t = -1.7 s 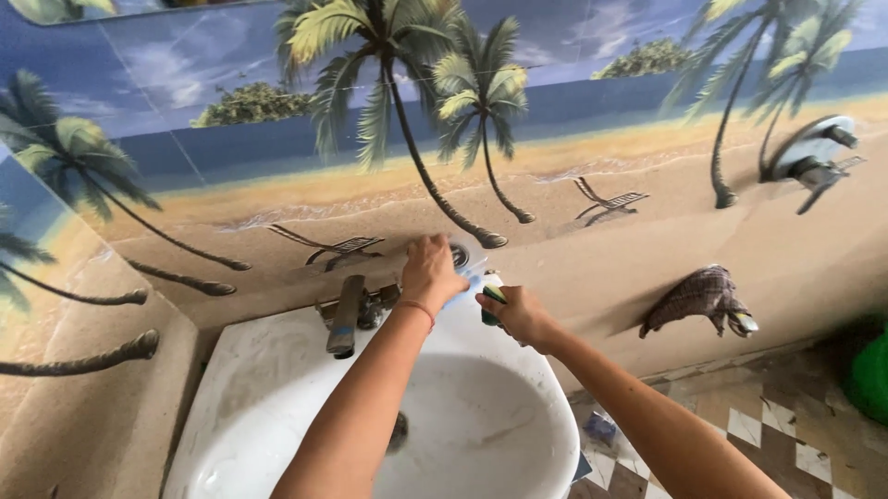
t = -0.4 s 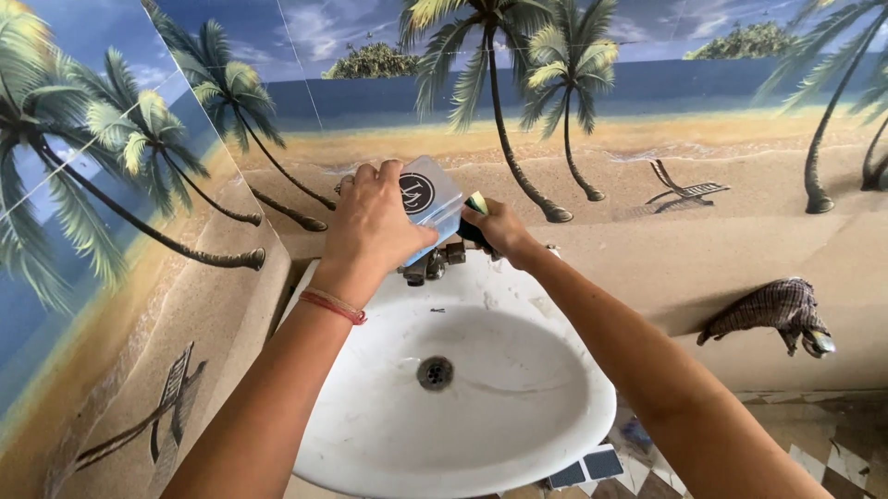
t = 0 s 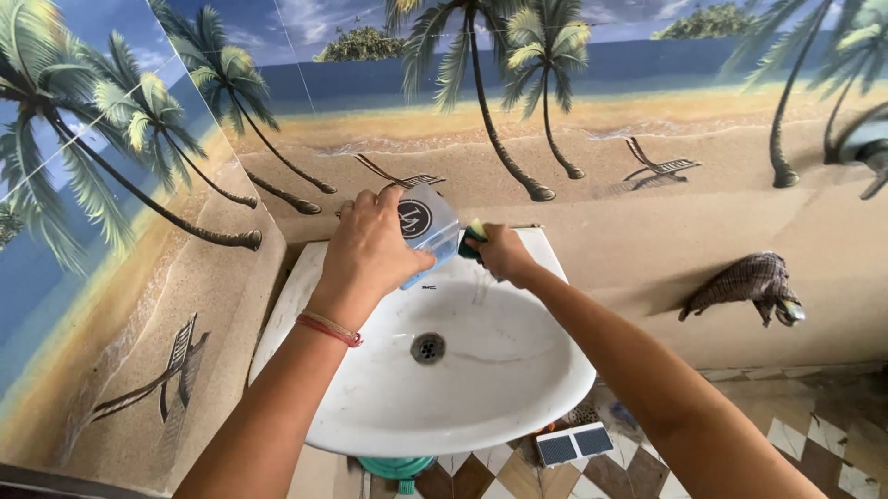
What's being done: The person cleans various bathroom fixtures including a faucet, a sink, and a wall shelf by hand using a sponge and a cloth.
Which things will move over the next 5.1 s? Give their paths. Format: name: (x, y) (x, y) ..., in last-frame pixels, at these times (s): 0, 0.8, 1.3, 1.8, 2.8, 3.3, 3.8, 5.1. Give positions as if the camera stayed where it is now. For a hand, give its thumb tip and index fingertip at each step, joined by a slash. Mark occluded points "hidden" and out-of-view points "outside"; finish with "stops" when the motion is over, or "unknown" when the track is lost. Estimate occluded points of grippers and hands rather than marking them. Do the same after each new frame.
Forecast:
blue soap box with round logo on clear lid: (423, 230) (493, 292) (621, 299) (619, 343) (548, 387) (551, 406) stops
green and yellow sponge: (473, 241) (528, 310) (635, 329) (662, 347) (589, 396) (587, 396) (623, 387) (498, 303)
left hand: (426, 258)/(395, 191) (496, 325)/(471, 263) (621, 325)/(607, 269) (615, 358)/(613, 320) (542, 388)/(543, 374) (551, 412)/(542, 386) (599, 404)/(579, 385) (426, 345)/(424, 335)
right hand: (469, 240)/(475, 248) (513, 321)/(529, 302) (636, 302)/(619, 307) (666, 329)/(657, 336) (593, 388)/(583, 389) (592, 389)/(581, 390) (629, 379)/(614, 378) (510, 279)/(499, 285)

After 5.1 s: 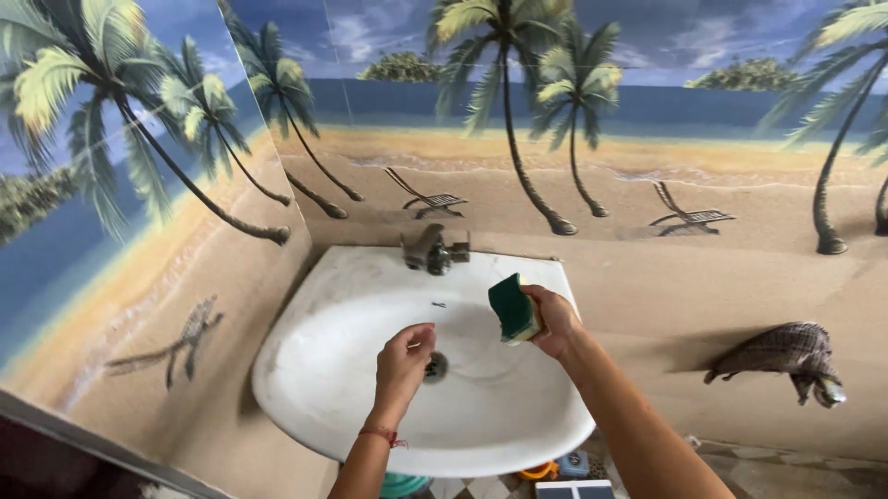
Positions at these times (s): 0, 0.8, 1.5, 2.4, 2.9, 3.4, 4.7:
green and yellow sponge: (513, 308) (439, 246) (448, 243) (440, 241) (452, 233) (443, 242) (449, 244)
left hand: (432, 337)/(432, 328) (432, 260)/(443, 262) (430, 267)/(443, 267) (431, 250)/(437, 237) (438, 239)/(443, 236) (435, 243)/(439, 241) (443, 247)/(437, 238)
right hand: (528, 283)/(517, 290) (446, 245)/(441, 239) (451, 239)/(447, 236) (447, 246)/(443, 239) (457, 239)/(452, 234) (451, 241)/(444, 237) (451, 248)/(450, 246)

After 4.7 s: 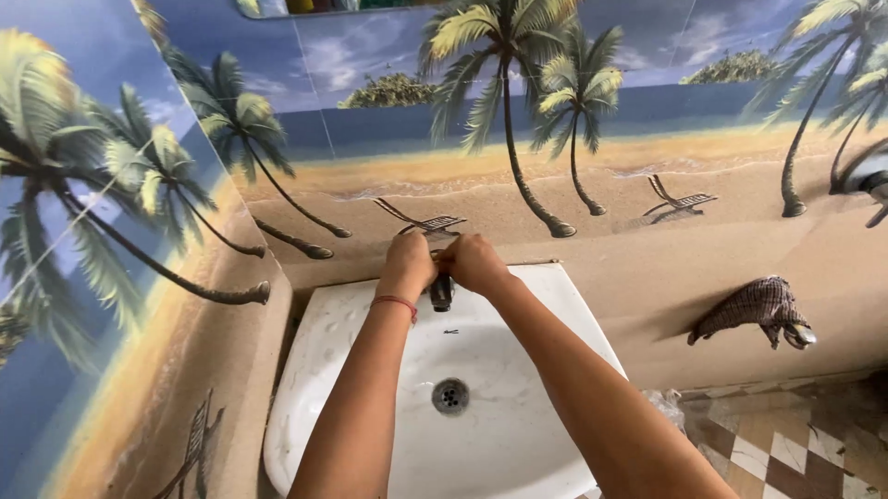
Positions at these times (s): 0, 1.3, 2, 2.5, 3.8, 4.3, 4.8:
green and yellow sponge: (437, 258) (425, 280) (429, 256) (435, 262) (499, 275) (466, 253) (465, 270)
left hand: (430, 262)/(421, 253) (403, 283)/(413, 273) (419, 264)/(421, 262) (423, 271)/(427, 270) (446, 269)/(448, 269) (456, 269)/(443, 267) (457, 265)/(439, 264)
right hand: (441, 263)/(438, 260) (438, 280)/(423, 275) (436, 253)/(429, 250) (445, 255)/(434, 253) (507, 277)/(512, 268) (463, 271)/(457, 248) (468, 296)/(462, 270)

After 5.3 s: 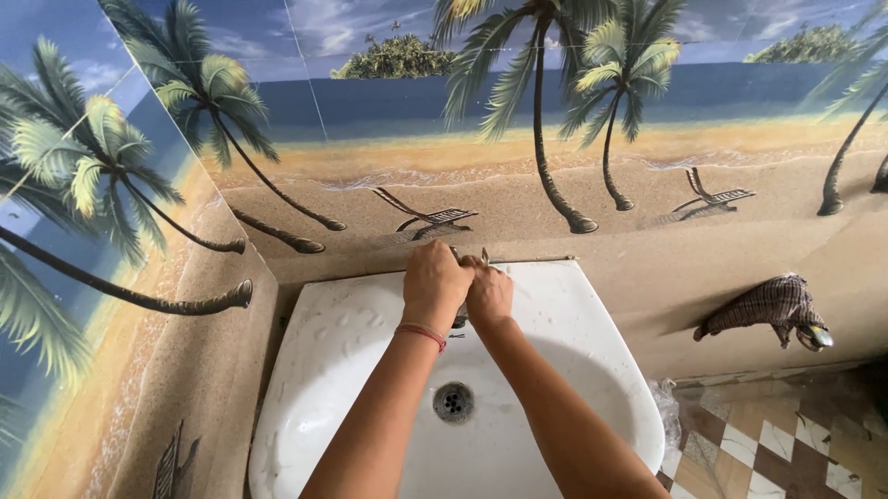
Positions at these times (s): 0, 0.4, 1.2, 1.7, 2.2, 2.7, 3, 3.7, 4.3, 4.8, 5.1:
green and yellow sponge: (472, 265) (466, 261) (467, 261) (465, 255) (464, 256) (523, 323) (510, 304) (462, 269) (458, 267) (451, 279) (455, 277)
left hand: (467, 264)/(449, 267) (464, 263)/(449, 266) (461, 264)/(448, 266) (460, 264)/(448, 266) (461, 262)/(449, 267) (463, 262)/(444, 266) (464, 264)/(444, 267) (457, 265)/(435, 279) (414, 274)/(422, 273) (415, 271)/(413, 277) (415, 269)/(413, 278)
right hand: (466, 271)/(463, 265) (464, 269)/(460, 263) (462, 270)/(460, 265) (461, 262)/(459, 259) (457, 264)/(456, 263) (534, 311)/(528, 314) (508, 311)/(519, 292) (459, 275)/(460, 272) (455, 279)/(456, 276) (449, 286)/(450, 284) (452, 287)/(452, 282)

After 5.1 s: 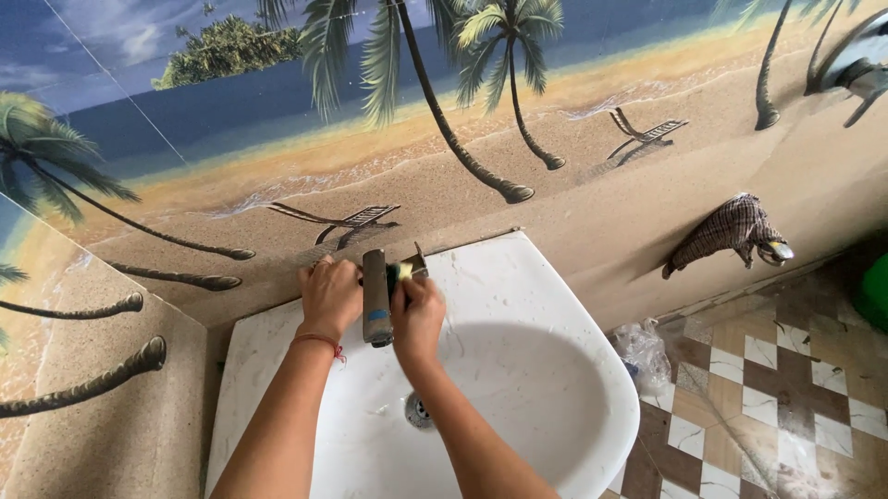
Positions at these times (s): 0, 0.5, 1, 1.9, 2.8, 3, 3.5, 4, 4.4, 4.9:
green and yellow sponge: (401, 276) (404, 274) (423, 311) (379, 313) (363, 281) (361, 283) (359, 285) (361, 283) (358, 272) (357, 267)
left hand: (360, 275)/(361, 286) (363, 277)/(363, 284) (363, 279)/(366, 267) (359, 298)/(346, 271) (343, 304)/(350, 256) (346, 303)/(351, 258) (345, 303)/(350, 259) (350, 299)/(352, 262) (348, 298)/(349, 262) (352, 292)/(342, 261)
right hand: (400, 288)/(400, 282) (405, 283)/(403, 286) (430, 307)/(429, 305) (388, 332)/(391, 314) (367, 294)/(367, 291) (365, 297)/(368, 285) (363, 297)/(368, 285) (369, 296)/(371, 283) (366, 279)/(366, 268) (365, 275)/(364, 265)

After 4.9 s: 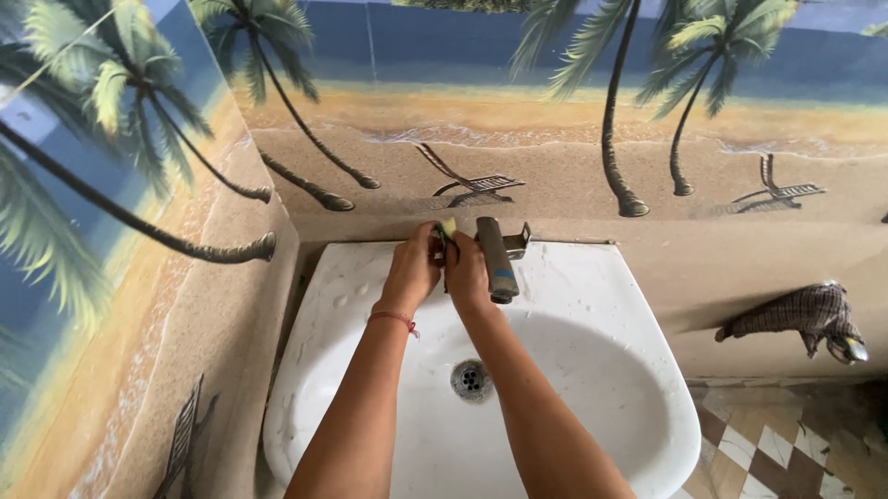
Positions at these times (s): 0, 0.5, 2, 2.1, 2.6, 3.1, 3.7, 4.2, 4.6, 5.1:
green and yellow sponge: (445, 233) (456, 237) (534, 270) (525, 270) (518, 261) (508, 267) (581, 273) (608, 254) (520, 248) (565, 245)
left hand: (435, 254)/(437, 222) (447, 252)/(444, 227) (446, 257)/(431, 226) (460, 262)/(444, 223) (459, 248)/(446, 231) (454, 253)/(443, 235) (480, 308)/(474, 286) (450, 298)/(453, 288) (447, 301)/(453, 295) (451, 298)/(454, 297)
right hand: (451, 242)/(452, 233) (459, 250)/(460, 244) (533, 282)/(537, 268) (508, 277)/(518, 267) (503, 278)/(504, 260) (483, 288)/(492, 281) (570, 284)/(580, 266) (607, 273)/(609, 250) (513, 267)/(509, 248) (577, 257)/(570, 239)

